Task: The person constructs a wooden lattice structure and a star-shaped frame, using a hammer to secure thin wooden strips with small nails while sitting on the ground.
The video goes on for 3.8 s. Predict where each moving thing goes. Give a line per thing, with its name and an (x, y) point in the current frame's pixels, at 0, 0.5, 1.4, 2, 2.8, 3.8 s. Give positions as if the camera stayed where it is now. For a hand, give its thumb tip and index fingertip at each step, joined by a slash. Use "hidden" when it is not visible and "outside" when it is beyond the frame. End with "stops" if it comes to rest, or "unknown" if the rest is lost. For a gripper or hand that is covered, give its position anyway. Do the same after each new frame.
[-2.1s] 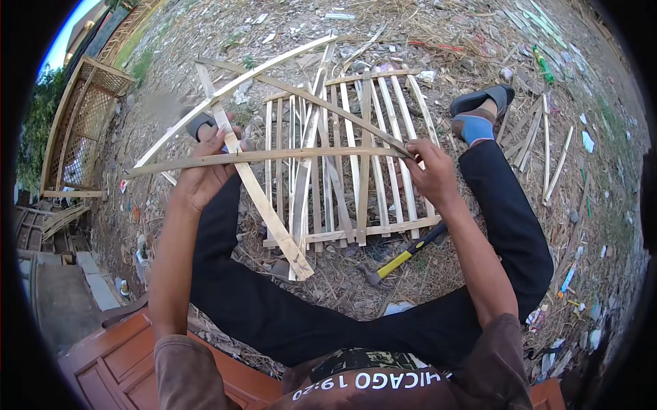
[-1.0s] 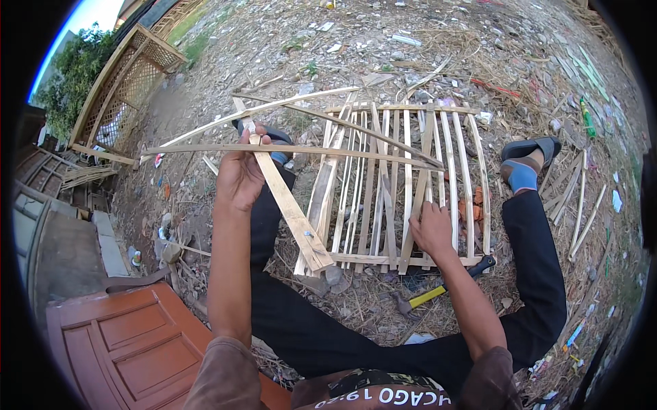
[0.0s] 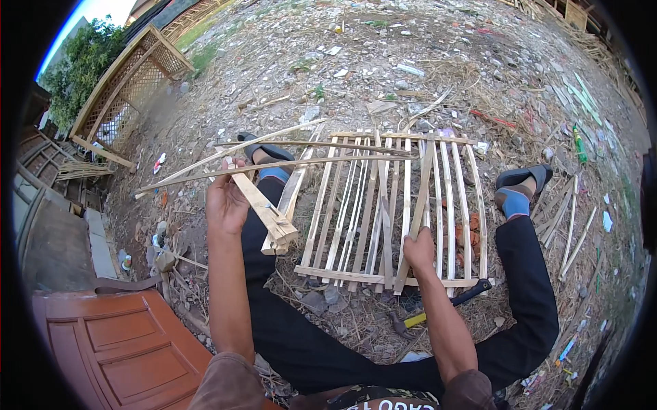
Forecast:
star-shaped wooden frame: (272, 164) (226, 151) (334, 148) (375, 175) (375, 206) (395, 191)
wooden slat lattice panel: (395, 208) (432, 204) (600, 218) (574, 279) (569, 276) (569, 276)
left hand: (224, 164)/(233, 161) (162, 179)/(177, 161) (275, 150)/(290, 138) (338, 168)/(349, 158) (333, 212)/(341, 206) (344, 161)/(335, 152)
right hand: (408, 237)/(418, 235) (426, 224)/(437, 225) (610, 238)/(610, 242) (578, 303)/(576, 310) (444, 268)/(452, 256) (381, 284)/(393, 279)

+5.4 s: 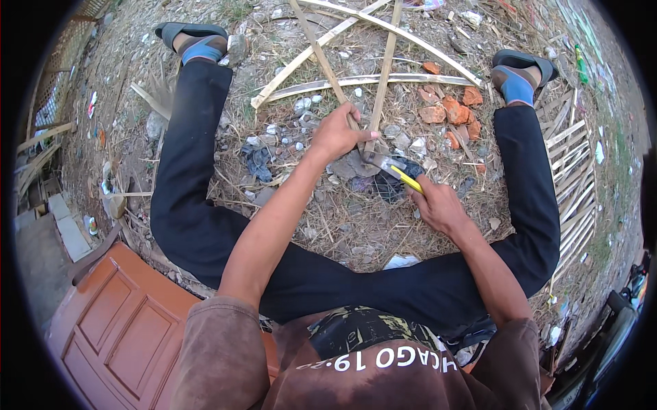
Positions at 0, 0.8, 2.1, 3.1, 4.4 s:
star-shaped wooden frame: (354, 46) (353, 53) (355, 55) outside (372, 15)
yellow and black claw hammer: (408, 180) (429, 170) (440, 155) (443, 164) (437, 169)
left hand: (376, 140)/(351, 125) (378, 137)/(354, 123) (375, 136)/(353, 122) outside (349, 92)/(336, 64)
right hand: (409, 195)/(421, 193) (418, 186)/(421, 195) (426, 171)/(420, 189) (428, 174)/(428, 184) (418, 181)/(422, 192)

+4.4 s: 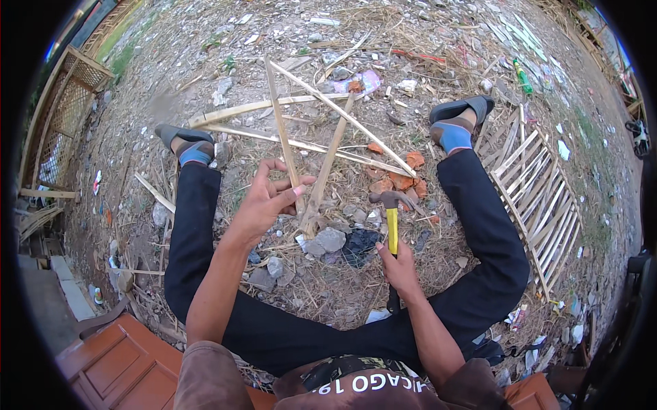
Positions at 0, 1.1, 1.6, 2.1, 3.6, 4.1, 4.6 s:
star-shaped wooden frame: (308, 125) (316, 147) (318, 147) (316, 147) (311, 149) (300, 123) (303, 111)
yellow and black claw hammer: (392, 231) (375, 238) (373, 251) (370, 257) (382, 238) (412, 219) (402, 224)
left hand: (300, 189)/(291, 167) (340, 222)/(318, 208) (338, 224)/(318, 207) (338, 223)/(318, 208) (326, 224)/(306, 208) (293, 151)/(296, 148) (309, 133)/(309, 131)
right hand: (378, 244)/(384, 252) (374, 251)/(382, 254) (378, 264)/(384, 259) (375, 268)/(383, 265) (381, 251)/(386, 256) (402, 230)/(404, 236) (394, 238)/(397, 244)

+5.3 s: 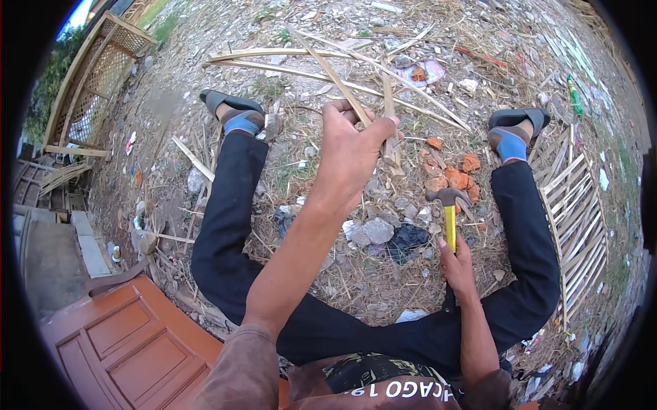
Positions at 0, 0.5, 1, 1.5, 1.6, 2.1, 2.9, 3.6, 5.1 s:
star-shaped wooden frame: (349, 74) (340, 70) (343, 75) (365, 116) (379, 125) (399, 142) (401, 148) (407, 154) (425, 78)
yellow and black claw hammer: (450, 228) (446, 229) (445, 229) (462, 221) (470, 220) (475, 220) (454, 224) (397, 245) (433, 226)
left hand: (391, 119)/(360, 105) (384, 93)/(375, 92) (371, 95)/(365, 95) (414, 188)/(390, 174) (425, 200)/(402, 186) (381, 232)/(375, 224) (338, 221)/(338, 221) (355, 237)/(354, 232) (336, 16)/(340, 23)
right hand: (440, 240)/(442, 246) (437, 242)/(440, 248) (436, 244)/(438, 247) (450, 235)/(451, 239) (456, 233)/(457, 238) (462, 233)/(464, 238) (444, 240)/(445, 244) (404, 259)/(410, 252) (431, 244)/(432, 244)

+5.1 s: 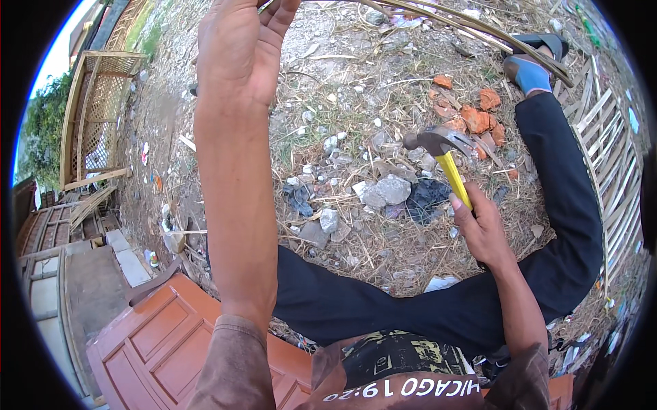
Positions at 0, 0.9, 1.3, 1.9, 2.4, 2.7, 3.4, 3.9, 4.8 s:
star-shaped wooden frame: (411, 10) (406, 98) (411, 97) (405, 93) (407, 84) stops
yellow and black claw hammer: (454, 178) (427, 201) (445, 187) (438, 189) (453, 179) (448, 201) (438, 206) (423, 209) (393, 242)
left hand: outside (368, 197)/(361, 196) (362, 199)/(354, 196) (352, 203)/(341, 199) (395, 198)/(381, 190) (398, 202)/(391, 189) (412, 205)/(401, 161) (405, 195)/(399, 159) (404, 207)/(396, 162)
right hand: (452, 200)/(455, 200) (431, 213)/(436, 208) (443, 204)/(449, 212) (434, 205)/(437, 214) (451, 197)/(455, 199) (449, 212)/(455, 207) (442, 219)/(446, 207) (440, 224)/(442, 211) (414, 253)/(423, 244)

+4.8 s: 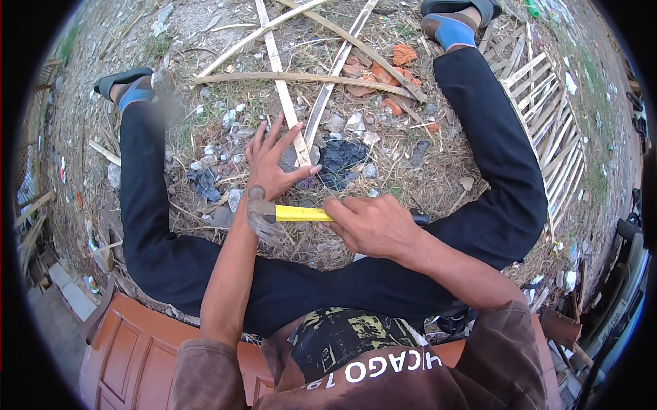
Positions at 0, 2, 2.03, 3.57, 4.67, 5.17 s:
star-shaped wooden frame: (308, 46) (298, 13) (296, 16) (303, 36) stops
yellow and black claw hammer: (306, 214) (391, 139) (388, 141) (311, 174) (306, 156) (282, 175)
left hand: (315, 174)/(301, 128) (251, 131)/(244, 119) (255, 139)/(248, 128) (296, 153)/(286, 120) (292, 148)/(286, 120) (290, 148)/(279, 127)
right hand: (331, 223)/(340, 211) (389, 158)/(394, 164) (387, 159)/(393, 165) (333, 185)/(334, 168) (324, 178)/(329, 169) (320, 186)/(324, 178)

